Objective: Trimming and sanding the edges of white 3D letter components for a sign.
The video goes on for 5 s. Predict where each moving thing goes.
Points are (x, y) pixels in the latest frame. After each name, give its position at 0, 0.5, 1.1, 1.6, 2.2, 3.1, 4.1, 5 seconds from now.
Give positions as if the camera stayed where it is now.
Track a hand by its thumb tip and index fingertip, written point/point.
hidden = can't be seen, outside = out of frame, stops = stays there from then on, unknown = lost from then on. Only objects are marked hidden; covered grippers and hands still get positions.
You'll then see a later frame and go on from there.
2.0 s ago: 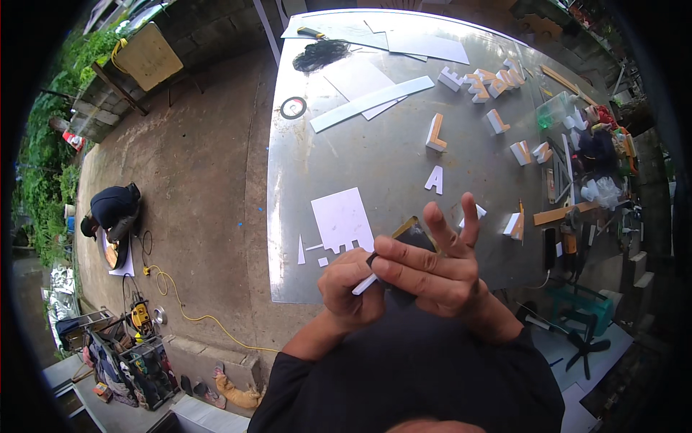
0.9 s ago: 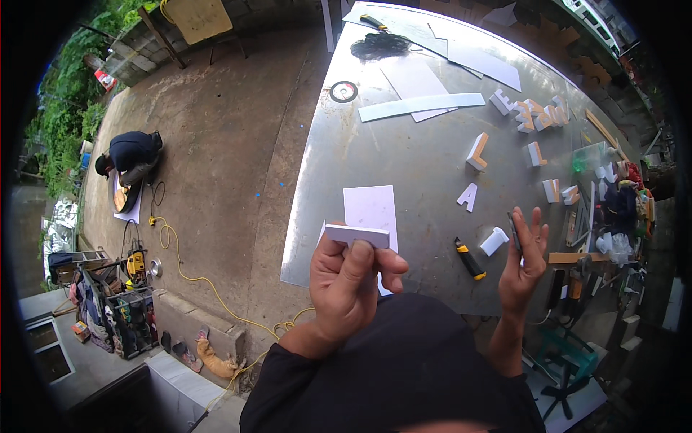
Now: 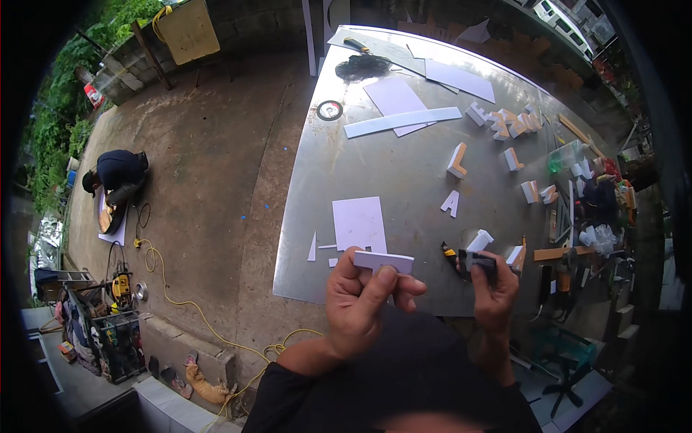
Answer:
white foam letter piece: (383, 262) (407, 314) (464, 305) (495, 303) (501, 299) (499, 310) (492, 302) (485, 300)
folded black sandpaper: (477, 266) (472, 289) (506, 291) (525, 277) (528, 299) (531, 308) (529, 302) (520, 293)
left hand: (383, 269)/(387, 259) (407, 308)/(402, 301) (462, 311)/(455, 298) (494, 310)/(491, 304) (501, 304)/(505, 290) (502, 309)/(507, 299) (498, 307)/(503, 295) (486, 302)/(492, 289)
right hand: (477, 267)/(475, 252) (477, 289)/(471, 264) (500, 292)/(502, 273) (523, 278)/(524, 259) (519, 305)/(530, 282) (522, 315)/(528, 296) (522, 302)/(527, 287) (510, 301)/(516, 279)

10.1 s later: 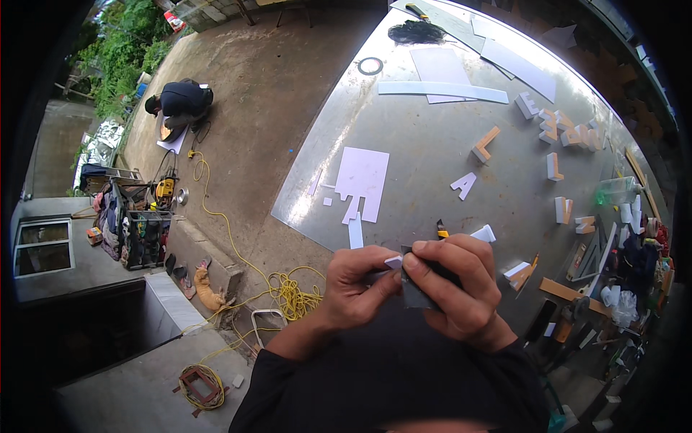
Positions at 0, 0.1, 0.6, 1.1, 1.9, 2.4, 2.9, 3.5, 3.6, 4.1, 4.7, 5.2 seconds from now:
white foam letter piece: (394, 261) (394, 262) (397, 267) (392, 258) (409, 259) (413, 249) (436, 277) (440, 274) (431, 269) (388, 228) (375, 211) (331, 186)
folded black sandpaper: (424, 278) (423, 278) (425, 280) (422, 277) (420, 235) (426, 230) (437, 260) (386, 256) (385, 257) (351, 219) (324, 200) (310, 188)
left hand: (398, 272)/(403, 258) (403, 275)/(409, 262) (400, 272)/(405, 259) (404, 275)/(408, 262) (408, 269)/(411, 259) (413, 260)/(418, 249) (423, 290)/(421, 286) (386, 263)/(381, 233) (386, 261)/(385, 240) (344, 222)/(359, 201) (303, 182)/(356, 184) (300, 189)/(335, 173)
right hand: (420, 284)/(413, 256) (420, 283)/(414, 254) (419, 288)/(414, 258) (418, 284)/(413, 254) (437, 237)/(438, 226) (426, 258)/(434, 242) (442, 294)/(442, 272) (427, 300)/(446, 253) (414, 304)/(441, 251) (369, 260)/(401, 207) (344, 232)/(394, 191) (321, 213)/(345, 162)

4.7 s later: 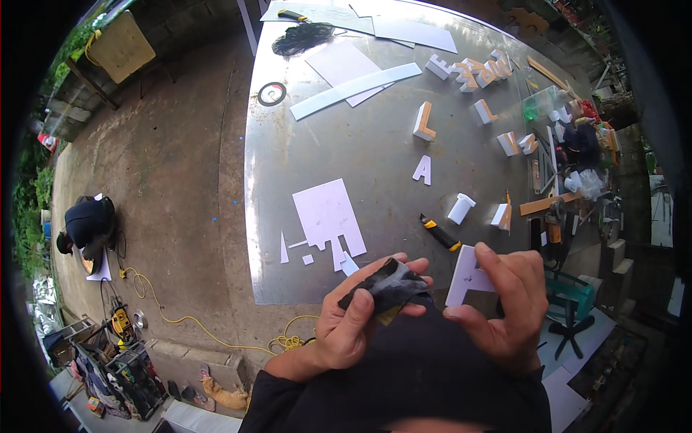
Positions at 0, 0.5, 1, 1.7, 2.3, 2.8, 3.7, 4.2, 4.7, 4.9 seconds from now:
white foam letter piece: (469, 275) (388, 272) (374, 284) (370, 291) (369, 290) (368, 298) (379, 281) (375, 289) (379, 286) (380, 286)
folded black sandpaper: (389, 290) (354, 284) (343, 304) (333, 301) (333, 304) (337, 296) (342, 291) (344, 288) stops
left hand: (360, 289)/(399, 249) (347, 293)/(366, 250) (351, 307)/(354, 262) (353, 306)/(350, 284) (344, 304)/(350, 281) (349, 297)/(356, 275) (356, 290)/(360, 269) (358, 287)/(363, 267) (362, 286)/(367, 265) (362, 284)/(368, 262)
right hand: (444, 309)/(479, 247) (390, 302)/(397, 240) (375, 306)/(383, 249) (371, 320)/(377, 262) (368, 315)/(376, 258) (371, 312)/(385, 255) (373, 310)/(389, 251) (376, 304)/(391, 244) stops

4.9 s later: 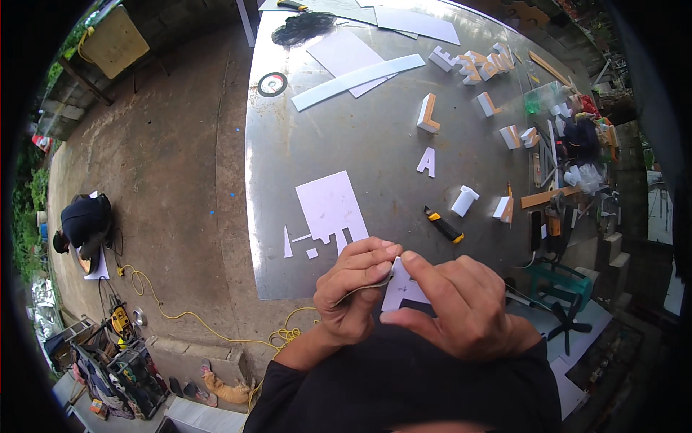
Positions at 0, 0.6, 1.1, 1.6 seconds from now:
right hand: (399, 304)/(416, 246) (398, 307)/(415, 246) (397, 308)/(415, 240) (395, 319)/(413, 253)

